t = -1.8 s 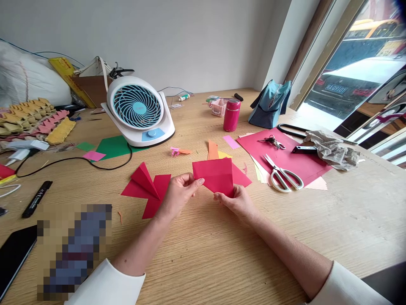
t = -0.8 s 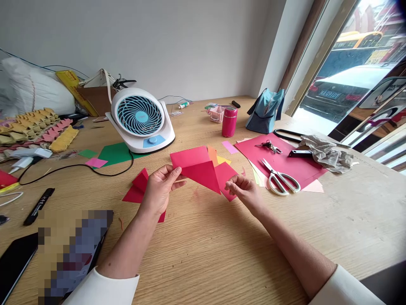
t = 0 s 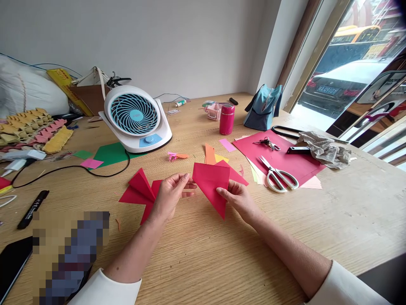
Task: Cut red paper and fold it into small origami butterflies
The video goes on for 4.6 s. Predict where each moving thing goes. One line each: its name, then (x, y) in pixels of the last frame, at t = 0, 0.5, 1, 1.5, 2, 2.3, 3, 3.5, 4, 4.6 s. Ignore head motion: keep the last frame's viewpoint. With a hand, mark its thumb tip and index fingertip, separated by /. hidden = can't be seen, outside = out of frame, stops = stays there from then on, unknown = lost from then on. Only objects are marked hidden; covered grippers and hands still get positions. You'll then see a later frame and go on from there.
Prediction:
red paper folded into a triangle: (213, 186) (210, 186) (209, 180) (210, 180) (202, 175) (201, 175) (201, 174) (200, 174) (209, 186) (210, 190)
left hand: (196, 175)/(193, 181) (203, 182)/(199, 187) (207, 186)/(201, 192) (209, 191)/(203, 198) (192, 174)/(184, 182) (190, 173)/(184, 179) (206, 187)/(200, 189) (188, 171)/(184, 178) (198, 179)/(194, 188) (196, 178)/(193, 188)
right hand: (217, 189)/(216, 190) (217, 189)/(221, 194) (209, 200)/(214, 202) (206, 202)/(216, 204) (208, 202)/(216, 205) (209, 201)/(216, 205) (208, 201)/(217, 206) (207, 203)/(218, 208) (213, 196)/(211, 195) (217, 189)/(215, 191)

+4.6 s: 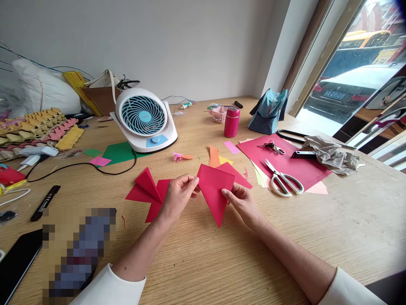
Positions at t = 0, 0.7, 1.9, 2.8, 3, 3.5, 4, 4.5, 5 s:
red paper folded into a triangle: (214, 191) (212, 187) (186, 175) (189, 176) (190, 178) stops
white-handled scissors: (280, 178) (280, 178) hidden (218, 211) stops
left hand: (201, 178)/(198, 188) (207, 181)/(205, 191) (182, 169)/(184, 163) (185, 173)/(188, 162) (188, 175)/(190, 163) stops

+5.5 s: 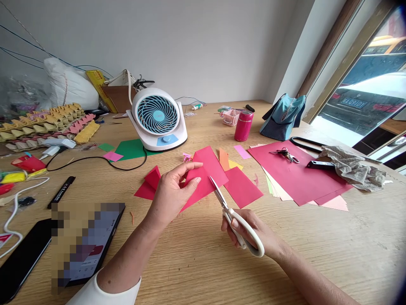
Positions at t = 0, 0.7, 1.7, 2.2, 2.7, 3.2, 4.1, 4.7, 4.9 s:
left hand: (199, 178)/(202, 165) (200, 178)/(202, 165) (201, 179)/(202, 164) (202, 179)/(202, 164) (201, 178)/(201, 163) (201, 178)/(202, 160) (204, 181)/(204, 163) (205, 181)/(204, 163) (207, 183)/(206, 165)

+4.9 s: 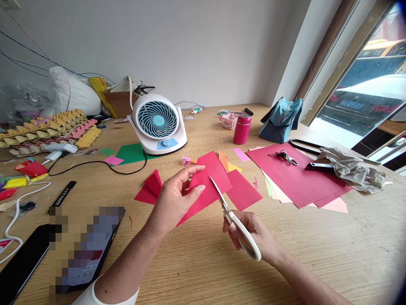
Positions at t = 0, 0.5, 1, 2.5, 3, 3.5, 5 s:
red paper folded into a triangle: (202, 193) (204, 195) (206, 198) (209, 204) (211, 211) (212, 212) (212, 216)
white-handled scissors: (231, 218) (232, 216) (232, 217) (235, 215) (237, 214) stops
left hand: (205, 186)/(204, 169) (208, 188)/(207, 171) (208, 190)/(207, 182) (214, 196)/(213, 186) (218, 201)/(219, 191) (219, 202)/(220, 193) (220, 205)/(220, 195)
right hand: (225, 223)/(227, 235) (226, 222)/(227, 235) (226, 222)/(227, 233) (226, 219)/(228, 232) (228, 217)/(229, 231) (228, 218)/(230, 231) (225, 219)/(235, 232)

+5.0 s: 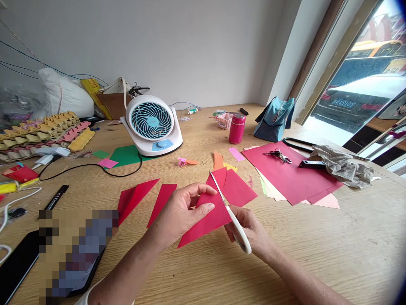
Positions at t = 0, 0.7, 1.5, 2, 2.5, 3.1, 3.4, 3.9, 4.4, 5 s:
red paper folded into a triangle: (207, 216) (206, 218) (201, 220) (197, 225) stops
white-handled scissors: (230, 211) (261, 195) (282, 185) (285, 187) stops
creased red paper square: (134, 198) (134, 198) (134, 198) (134, 198) (146, 188) (156, 179) (197, 195) (222, 210) (219, 194) (223, 215)
left hand: (214, 204)/(214, 195) (211, 205)/(216, 198) (202, 213)/(206, 203) (187, 195)/(187, 182) (140, 183)/(142, 183) (150, 173)/(153, 169) (193, 181)/(194, 175) (208, 196)/(214, 187) (193, 180)/(192, 170) (198, 196)/(200, 189)

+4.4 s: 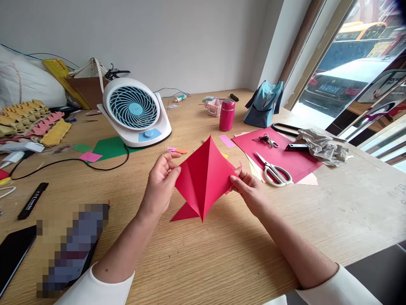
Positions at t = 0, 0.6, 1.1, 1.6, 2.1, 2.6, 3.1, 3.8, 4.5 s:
red paper folded into a triangle: (185, 213) (185, 213) (185, 213) (185, 213) (185, 213) (185, 213) (191, 208) (196, 204) (197, 221)
creased red paper square: (205, 177) (201, 199) (202, 184) (215, 219) (219, 166) (255, 131) (237, 131) (233, 128) (233, 128)
long red paper strip: (154, 196) (154, 196) (154, 196) (154, 196) (154, 196) (154, 196) (154, 196) (154, 196) (156, 184)
left hand: (182, 167)/(180, 158) (187, 183)/(189, 176) (182, 168)/(187, 155) (190, 182)/(185, 179) (194, 175)/(192, 160) (212, 203)/(227, 201) (208, 193)/(217, 194) (200, 203)/(194, 194) (179, 194)/(174, 186)
right hand: (231, 176)/(233, 180) (218, 187)/(221, 190) (215, 201)/(206, 197) (215, 218)/(198, 228) (237, 175)/(239, 177) (259, 135)/(260, 136) (241, 135)/(241, 134) (224, 190)/(223, 175) (231, 191)/(232, 179)

